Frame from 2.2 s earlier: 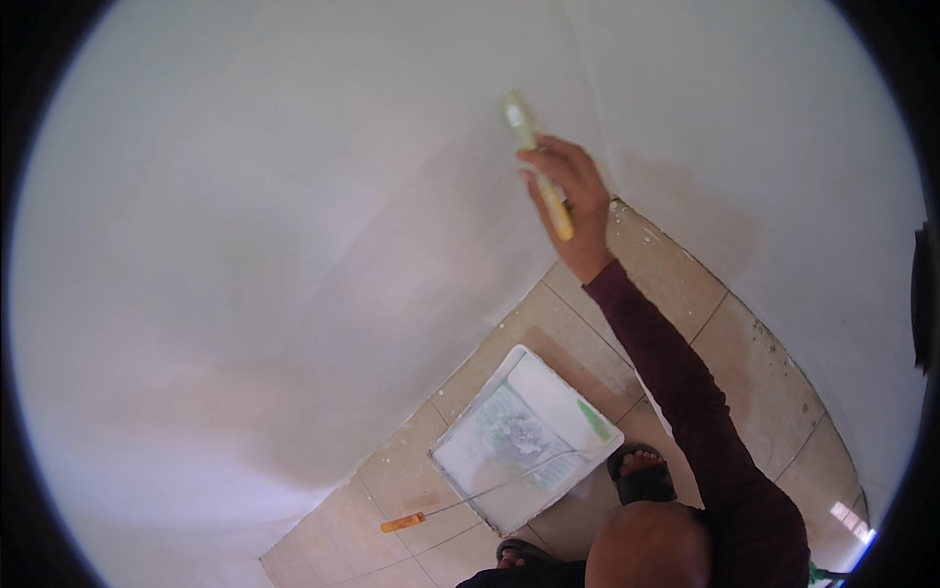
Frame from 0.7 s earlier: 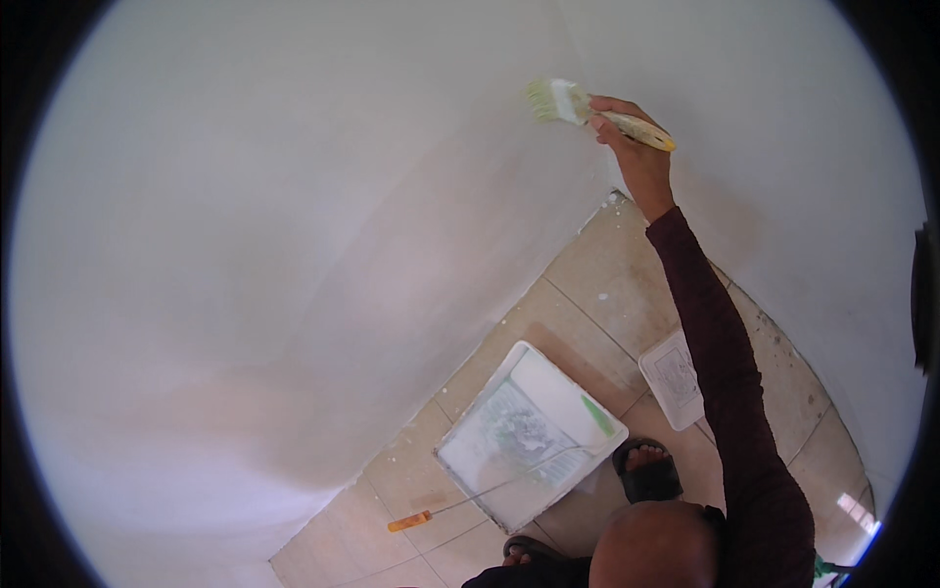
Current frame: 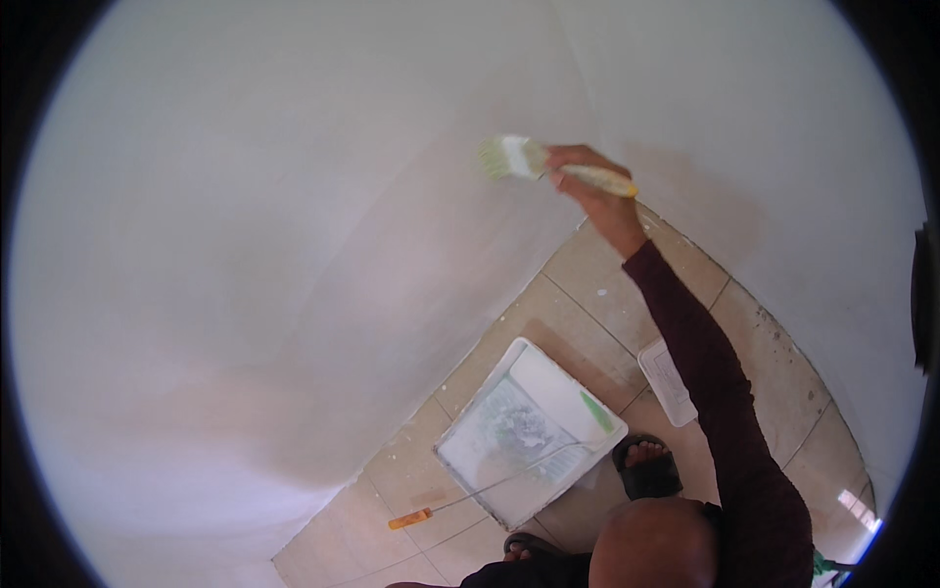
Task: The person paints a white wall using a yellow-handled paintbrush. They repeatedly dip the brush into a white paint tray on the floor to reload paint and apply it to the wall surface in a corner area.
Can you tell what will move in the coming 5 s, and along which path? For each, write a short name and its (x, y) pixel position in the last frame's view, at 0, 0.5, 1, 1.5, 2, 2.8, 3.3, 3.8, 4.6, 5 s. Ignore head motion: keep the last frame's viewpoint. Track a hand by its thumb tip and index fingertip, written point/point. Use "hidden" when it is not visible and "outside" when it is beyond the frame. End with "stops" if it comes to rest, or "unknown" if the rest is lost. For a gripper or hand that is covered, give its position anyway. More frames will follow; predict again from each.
yellow-handled paintbrush: (560, 169) (533, 197) (538, 197) (510, 240) (548, 204) (538, 243) (510, 262) (547, 215) (484, 364) (533, 330)
left hand: (519, 517)/(522, 523) (520, 517)/(523, 523) (522, 526)/(524, 531) (521, 522)/(523, 527) (521, 526)/(524, 531) (521, 527)/(524, 532) (521, 528)/(523, 533) (522, 535)/(524, 539) (523, 542)/(525, 545) (527, 542)/(533, 545)
right hand: (558, 182)/(551, 169) (536, 214)/(525, 199) (538, 212)/(531, 201) (515, 257)/(501, 243) (547, 221)/(542, 208) (537, 258)/(534, 249) (515, 277)/(505, 269) (546, 230)/(544, 219) (489, 379)/(478, 372) (531, 342)/(523, 329)

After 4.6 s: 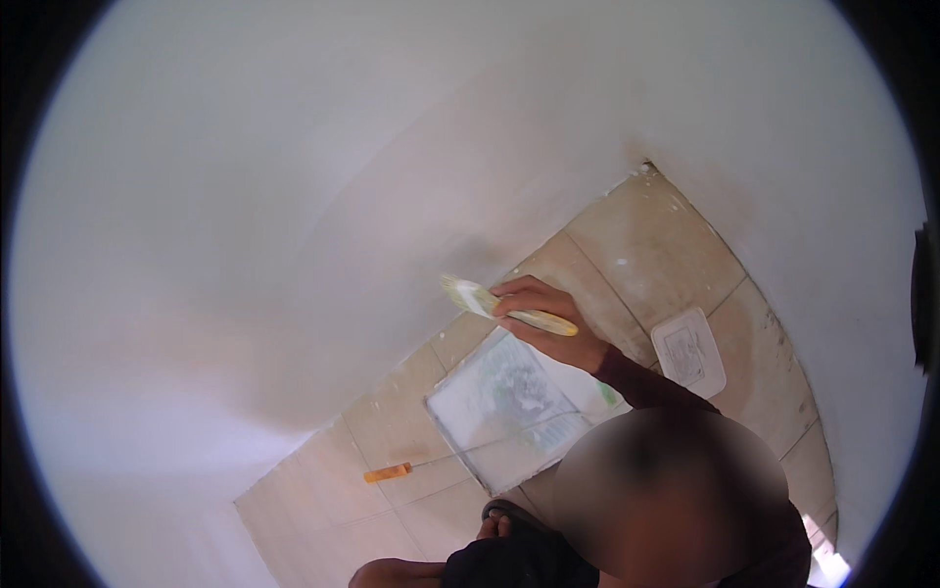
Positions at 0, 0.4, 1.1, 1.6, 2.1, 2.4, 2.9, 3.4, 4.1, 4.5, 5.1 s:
yellow-handled paintbrush: (508, 309) (565, 281) (530, 246) (503, 278) (540, 236) (611, 203) (512, 277) (622, 208) (553, 340) (536, 375) (550, 366)
right hand: (510, 326)/(502, 316) (560, 294)/(555, 278) (530, 261)/(524, 250) (506, 289)/(495, 283) (539, 253)/(535, 241) (595, 215)/(598, 203) (522, 289)/(514, 280) (609, 225)/(610, 211) (547, 343)/(550, 336) (527, 382)/(528, 374) (546, 367)/(544, 361)

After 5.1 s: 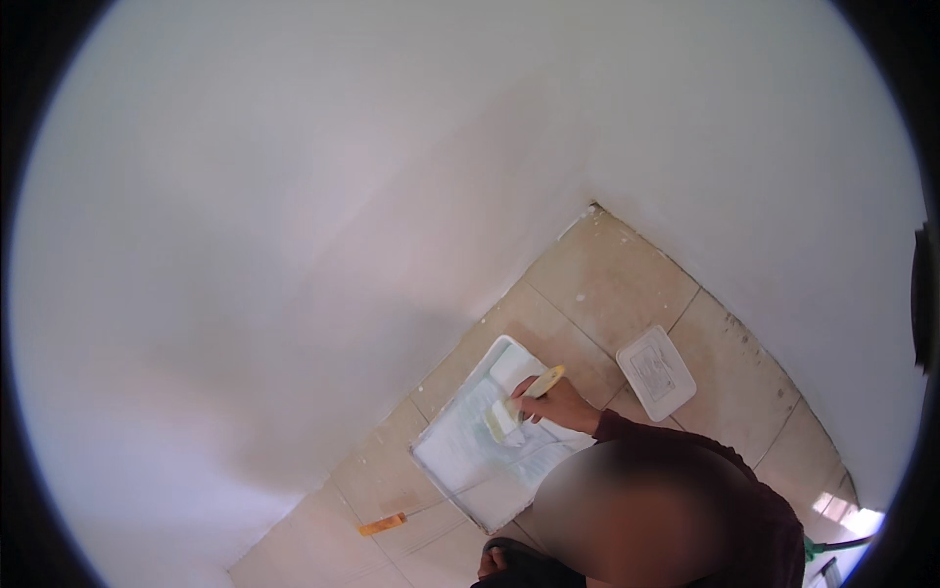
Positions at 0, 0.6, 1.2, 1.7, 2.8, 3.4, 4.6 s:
yellow-handled paintbrush: (524, 401) (618, 171) (612, 168) (619, 107) (622, 112) (590, 134) (572, 147)
right hand: (520, 402)/(518, 398) (612, 163)/(611, 156) (607, 161)/(604, 156) (608, 101)/(606, 95) (612, 112)/(613, 98) (580, 137)/(578, 120) (566, 151)/(560, 136)

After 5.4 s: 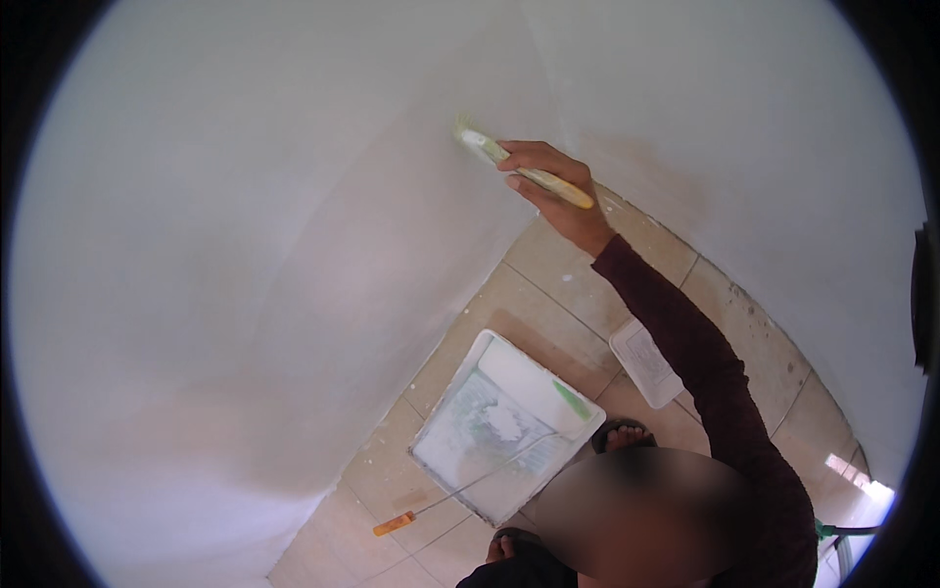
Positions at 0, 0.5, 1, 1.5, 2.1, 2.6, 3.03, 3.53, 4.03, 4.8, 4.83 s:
yellow-handled paintbrush: (520, 166) (595, 103) (536, 178) (597, 142) (600, 143) (585, 126) (596, 152) (560, 196) (556, 163) (517, 176) (511, 185)
right hand: (519, 176)/(511, 160) (587, 110)/(583, 95) (534, 185)/(529, 172) (587, 149)/(588, 134) (588, 155)/(588, 141) (575, 129)/(575, 119) (586, 160)/(589, 146) (553, 204)/(554, 193) (545, 161)/(547, 150) (515, 187)/(512, 176) (504, 197)/(500, 187)

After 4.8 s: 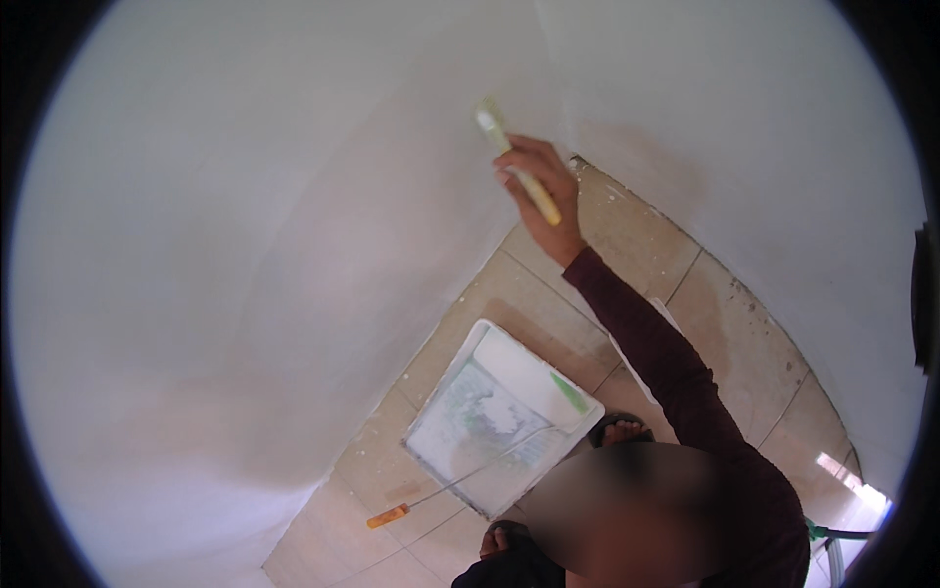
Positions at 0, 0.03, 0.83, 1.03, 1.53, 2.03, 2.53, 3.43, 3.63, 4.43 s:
yellow-handled paintbrush: (515, 162) (509, 171) (477, 176) (523, 119) (509, 211) (548, 284) (583, 184) (567, 138) (580, 143) (537, 144)
right hand: (512, 172)/(510, 161) (501, 183)/(497, 172) (469, 194)/(463, 180) (506, 129)/(504, 116) (508, 218)/(504, 203) (561, 284)/(541, 279) (590, 215)/(587, 191) (584, 155)/(573, 131) (584, 165)/(580, 137) (564, 164)/(548, 140)

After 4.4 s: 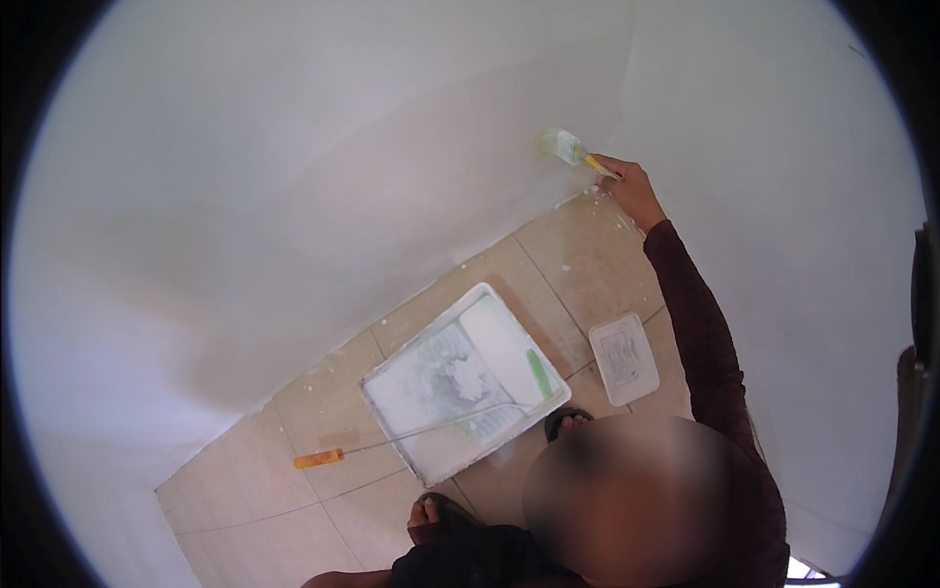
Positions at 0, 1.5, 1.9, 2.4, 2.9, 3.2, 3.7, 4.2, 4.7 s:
yellow-handled paintbrush: (585, 157) (578, 146) (462, 201) (630, 115) (531, 209) (504, 244) (608, 182) (544, 207) (575, 186)
right hand: (600, 180)/(593, 159) (578, 176)/(585, 146) (490, 237)/(477, 198) (641, 140)/(636, 114) (524, 243)/(535, 209) (525, 267)/(513, 239) (613, 202)/(614, 179) (535, 235)/(549, 205) (587, 209)/(581, 183)

